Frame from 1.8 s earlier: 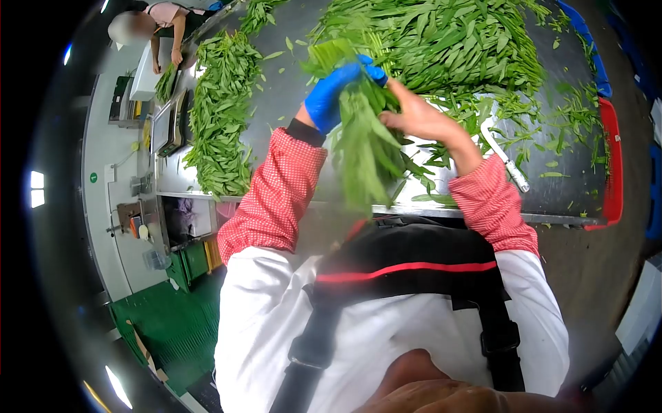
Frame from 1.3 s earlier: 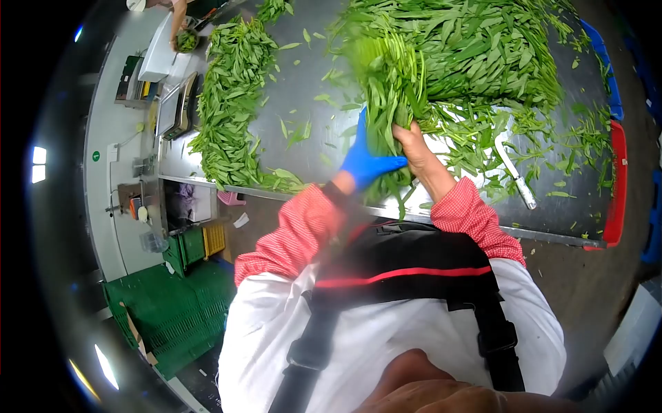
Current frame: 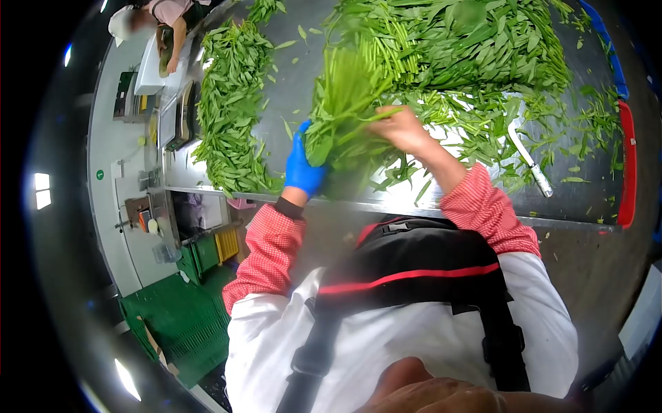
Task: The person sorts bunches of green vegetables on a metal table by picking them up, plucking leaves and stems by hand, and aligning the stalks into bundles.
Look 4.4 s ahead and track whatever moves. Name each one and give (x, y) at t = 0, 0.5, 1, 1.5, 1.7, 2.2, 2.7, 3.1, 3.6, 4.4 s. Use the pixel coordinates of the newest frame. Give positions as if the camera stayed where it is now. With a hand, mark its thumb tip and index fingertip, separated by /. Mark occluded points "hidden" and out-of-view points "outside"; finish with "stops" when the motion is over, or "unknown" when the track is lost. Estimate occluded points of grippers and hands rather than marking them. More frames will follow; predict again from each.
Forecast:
bunch of water spinach: (346, 116) (356, 136) (357, 154) (368, 163) (340, 152) (324, 152) (330, 167) (341, 169) (344, 177) (358, 151)
left hand: (330, 157)/(308, 123) (329, 173)/(313, 135) (324, 197)/(325, 158) (322, 180)/(333, 149) (295, 168)/(313, 141) (285, 166)/(300, 138) (291, 173)/(317, 145) (308, 164)/(340, 144) (313, 163)/(352, 150) (319, 173)/(321, 135)
right hand: (363, 125)/(364, 123) (381, 116)/(387, 87) (389, 115)/(383, 85) (402, 111)/(396, 93) (449, 84)/(441, 75) (456, 87)/(447, 77) (445, 85)/(441, 79) (402, 120)/(399, 116) (368, 140)/(370, 128) (405, 125)/(396, 110)

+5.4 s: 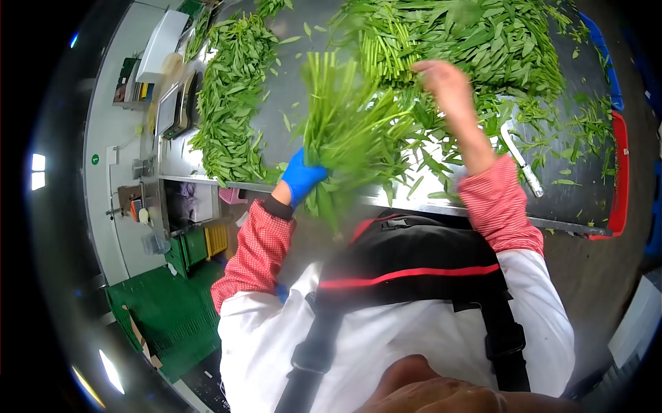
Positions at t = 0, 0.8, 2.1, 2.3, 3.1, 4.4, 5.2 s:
bunch of water spinach: (344, 142) (325, 150) (322, 146) (311, 152) (330, 149) (326, 134) (318, 126)
left hand: (326, 170)/(329, 153) (317, 180)/(328, 162) (315, 163)/(330, 151) (306, 168)/(321, 159) (327, 170)/(339, 162) (320, 161)/(312, 140) (290, 149)/(291, 115)
right hand: (429, 68)/(415, 70) (367, 126)/(382, 125) (357, 128)/(355, 120) (427, 96)/(430, 94) (402, 96)/(397, 99) (490, 59)/(483, 55) (416, 76)/(409, 81)

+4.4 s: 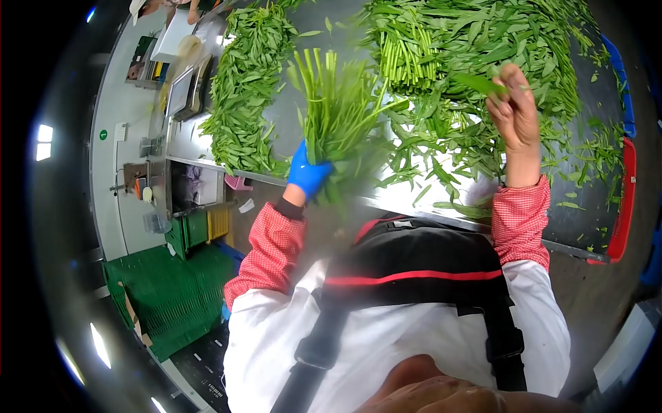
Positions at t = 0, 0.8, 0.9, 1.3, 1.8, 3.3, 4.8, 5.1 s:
bunch of water spinach: (339, 134) (332, 126) (329, 128) (337, 142) (326, 154) (295, 145) (340, 146) (331, 150)
left hand: (331, 161)/(325, 139) (302, 146)/(306, 113) (299, 142)/(306, 109) (317, 135)/(337, 104) (299, 146)/(317, 120) (289, 170)/(294, 155) (323, 175)/(336, 156) (327, 175)/(339, 155)
right hand: (512, 81)/(505, 76) (437, 89)/(429, 93) (430, 90)/(423, 90) (376, 120)/(370, 98) (421, 95)/(425, 82) (281, 120)/(288, 110) (383, 95)/(385, 98) (378, 130)/(392, 127)

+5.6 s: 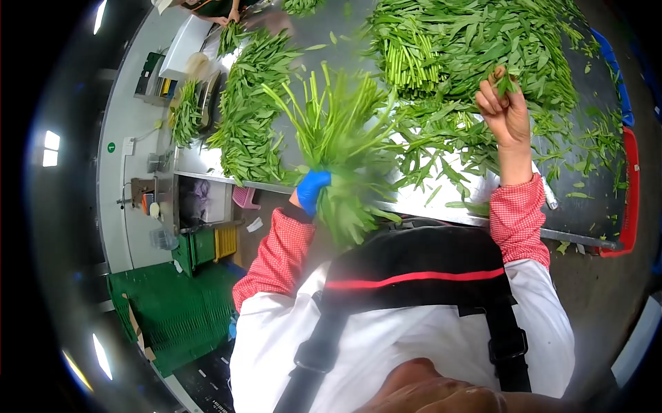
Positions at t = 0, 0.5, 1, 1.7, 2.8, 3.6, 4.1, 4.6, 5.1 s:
bunch of water spinach: (341, 155) (345, 152) (315, 144) (319, 141) (301, 143) (308, 145) (297, 139) (353, 152) (356, 155)
left hand: (333, 177)/(346, 163) (333, 180)/(351, 159) (306, 167)/(323, 158) (310, 161)/(326, 154) (292, 155)/(310, 151) (295, 152)/(317, 148) (288, 143)/(311, 142) (350, 186)/(349, 150) (332, 165)/(339, 120)
right hand: (511, 82)/(501, 73) (413, 67)/(413, 78) (340, 119)/(361, 112) (382, 94)/(379, 97) (382, 116)/(391, 113) (333, 130)/(342, 136) (368, 187)/(369, 174) (388, 108)/(355, 102) (391, 106)/(372, 107)

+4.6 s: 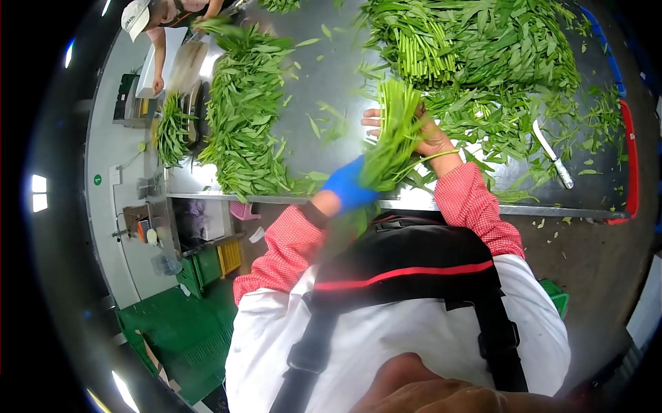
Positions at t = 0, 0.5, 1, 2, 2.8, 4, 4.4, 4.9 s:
bunch of water spinach: (385, 155) (387, 157) (389, 144) (325, 132) (350, 148) (340, 145) (350, 148) (349, 151)
left hand: (385, 193)/(376, 152) (373, 174)/(365, 120) (381, 140)/(364, 115) (308, 161)/(332, 155) (352, 191)/(365, 176) (357, 192)/(364, 177) (364, 197)/(372, 180) (365, 211)/(370, 194)
right hand: (423, 104)/(378, 99) (416, 100)/(393, 102) (402, 101)/(387, 101) (330, 184)/(323, 183) (394, 174)/(387, 176) (411, 50)/(410, 54) (374, 183)/(378, 185) (379, 185)/(377, 184)

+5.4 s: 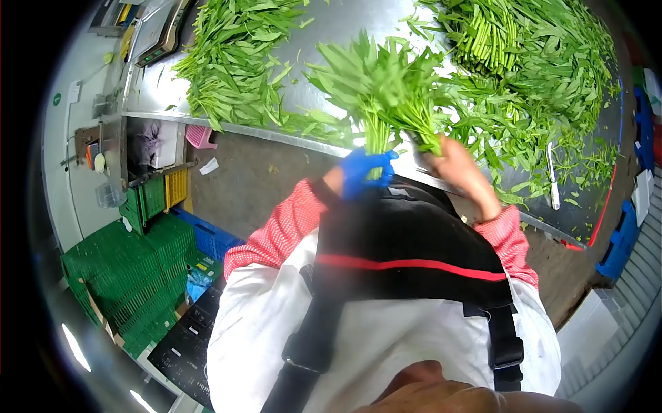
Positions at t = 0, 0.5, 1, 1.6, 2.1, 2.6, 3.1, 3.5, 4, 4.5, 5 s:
bunch of water spinach: (385, 101) (354, 80) (404, 104) (403, 110) (393, 111) stops
left hand: (386, 165)/(394, 155) (382, 141)/(394, 119) (404, 178)/(414, 146) (410, 161)/(418, 157) (409, 165)/(418, 167) (410, 166)/(417, 162) (410, 165)/(417, 166) (407, 165)/(417, 165) (410, 164)/(419, 160) (416, 167)/(422, 167) (413, 166)/(417, 166)
right hand: (429, 154)/(430, 149) (495, 76)/(481, 80) (435, 144)/(412, 154) (432, 163)/(442, 170) (414, 130)/(418, 130) (404, 135)/(409, 133) (408, 135)/(411, 134) (489, 91)/(486, 90) (415, 141)/(418, 143) (420, 127)/(413, 115) (427, 111)/(431, 111)

